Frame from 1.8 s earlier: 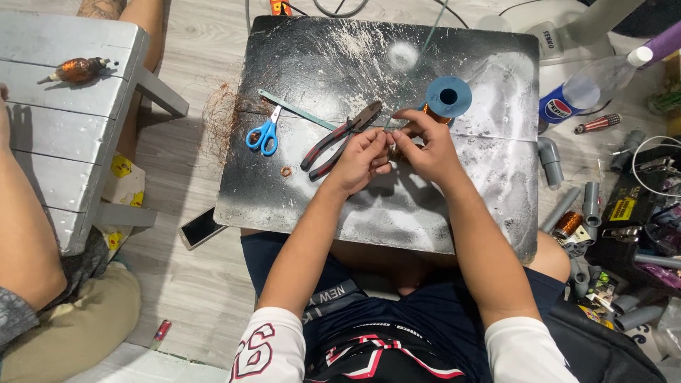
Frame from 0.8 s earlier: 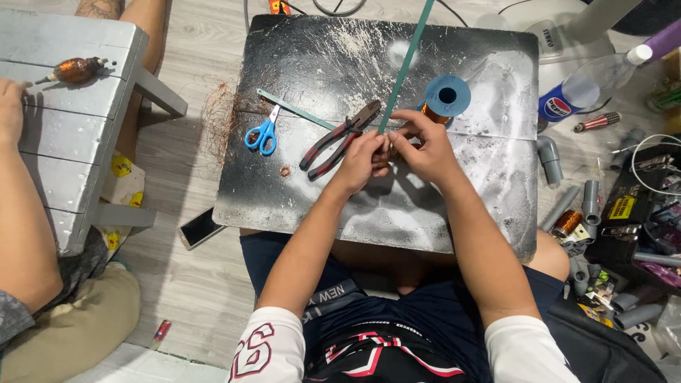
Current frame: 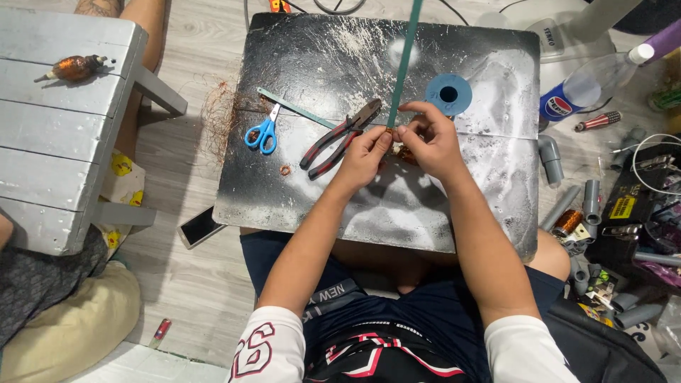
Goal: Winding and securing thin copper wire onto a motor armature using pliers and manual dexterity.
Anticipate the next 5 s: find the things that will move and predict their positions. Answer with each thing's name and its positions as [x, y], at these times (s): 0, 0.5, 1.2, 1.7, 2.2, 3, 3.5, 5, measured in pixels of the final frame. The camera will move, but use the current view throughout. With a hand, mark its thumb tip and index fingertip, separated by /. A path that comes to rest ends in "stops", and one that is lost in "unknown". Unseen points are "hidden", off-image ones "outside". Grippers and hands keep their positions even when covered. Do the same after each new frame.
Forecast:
long green strip with copper wire wound on its end: [404, 64] [405, 62] [412, 63] [417, 64] [425, 64] [410, 62] [430, 62] [398, 60]
left hand: [389, 131]/[398, 142] [390, 130]/[399, 137] [388, 133]/[397, 140] [385, 130]/[399, 137] [398, 139]/[398, 142] [382, 130]/[397, 140] [380, 127]/[384, 129] [378, 123]/[386, 127]
right hand: [402, 129]/[400, 107] [401, 130]/[402, 107] [402, 128]/[402, 110] [398, 126]/[397, 115] [393, 129]/[395, 122] [398, 124]/[398, 110] [399, 125]/[401, 113] [395, 129]/[390, 116]

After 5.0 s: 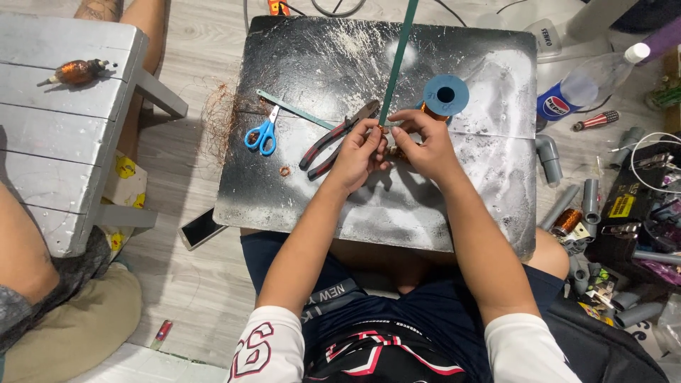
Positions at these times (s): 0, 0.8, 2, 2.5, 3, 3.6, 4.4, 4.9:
long green strip with copper wire wound on its end: [397, 62] [415, 62] [429, 65] [408, 65] [389, 64] [398, 63] [405, 64] [427, 68]
left hand: [377, 125]/[385, 129] [384, 132]/[380, 131] [384, 132]/[394, 143] [385, 132]/[395, 144] [390, 136]/[392, 133] [385, 132]/[380, 126] [385, 131]/[382, 124] [392, 136]/[389, 131]

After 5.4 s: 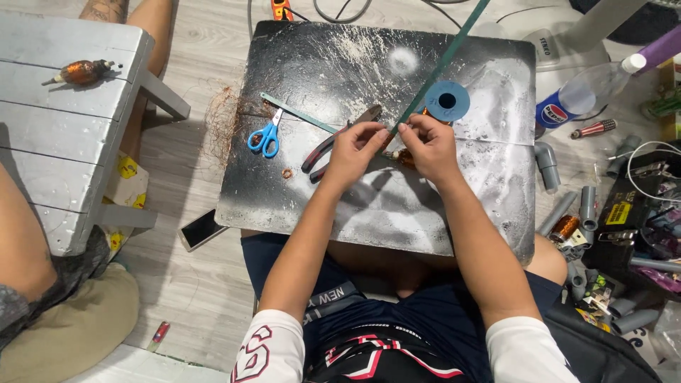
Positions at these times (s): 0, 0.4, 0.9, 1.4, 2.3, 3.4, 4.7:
left hand: [386, 133]/[384, 128] [276, 217]/[273, 210] [261, 276]/[251, 269] [263, 267]/[250, 257] [261, 246]/[244, 231] [234, 237]/[207, 228] [233, 233]/[206, 227]

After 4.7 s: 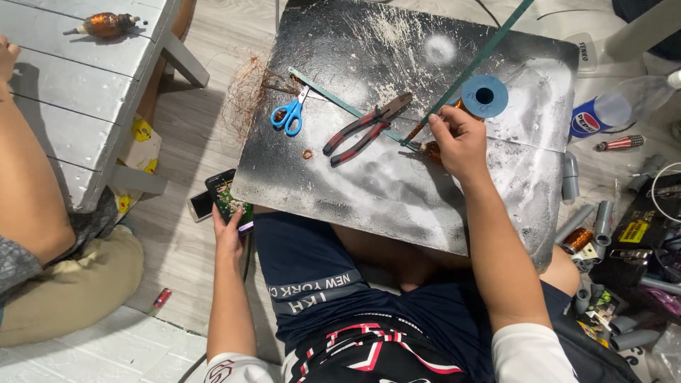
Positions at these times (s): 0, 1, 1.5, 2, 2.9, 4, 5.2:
long green strip with copper wire wound on its end: [467, 71] [464, 73] [467, 65] [454, 61] [469, 65] [436, 65] [449, 69]
left hand: [242, 207]/[216, 198] [265, 173]/[263, 165] [420, 128]/[412, 115] [412, 125]/[411, 123] [408, 123]/[409, 119] [406, 125]/[409, 122] [403, 123]/[408, 115]
right hand: [432, 115]/[430, 117] [432, 115]/[430, 116] [428, 118]/[427, 114] [421, 121]/[421, 113] [415, 130]/[413, 125] [418, 125]/[416, 122] [420, 123]/[418, 119]

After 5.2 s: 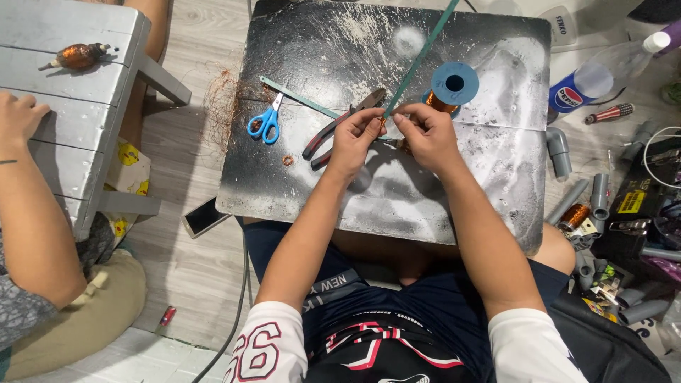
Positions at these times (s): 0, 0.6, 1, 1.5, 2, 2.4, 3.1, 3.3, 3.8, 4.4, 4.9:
long green strip with copper wire wound on its end: [419, 60] [411, 59] [401, 58] [419, 58] [418, 60] [407, 60] [416, 62] [419, 63] [426, 62] stops
left hand: [381, 120]/[385, 111] [384, 122]/[392, 124] [391, 129]/[391, 119] [383, 123]/[384, 113] [397, 133]/[389, 120] [391, 127]/[392, 120] [389, 125]/[394, 119] [384, 124]/[388, 117] [382, 122]/[386, 121] [393, 128]/[393, 123] [392, 129]/[392, 123]
right hand: [396, 118]/[394, 114] [393, 117]/[390, 99] [395, 117]/[391, 100] [394, 119]/[389, 105] [394, 118]/[390, 105] [396, 115]/[392, 102] [399, 116]/[398, 106] [397, 117]/[399, 108] [399, 120]/[400, 101] [400, 117]/[403, 104] [401, 121]/[401, 107]

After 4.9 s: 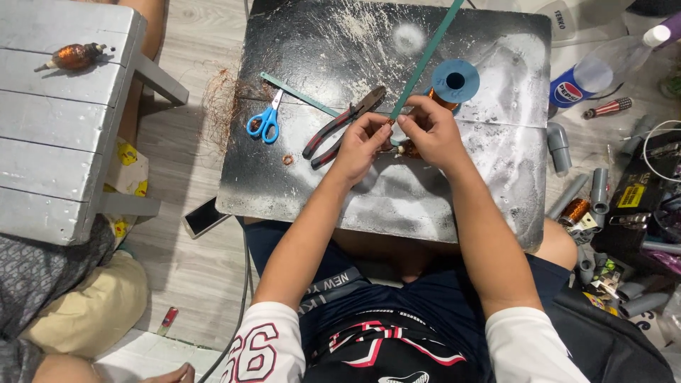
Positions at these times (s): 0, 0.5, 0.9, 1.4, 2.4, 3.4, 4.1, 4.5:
left hand: [390, 127]/[391, 121] [391, 125]/[389, 121] [390, 124]/[390, 120] [390, 123]/[384, 125] [388, 120]/[386, 115] [392, 123]/[389, 117] [383, 124]/[391, 121] [378, 120]/[388, 121]

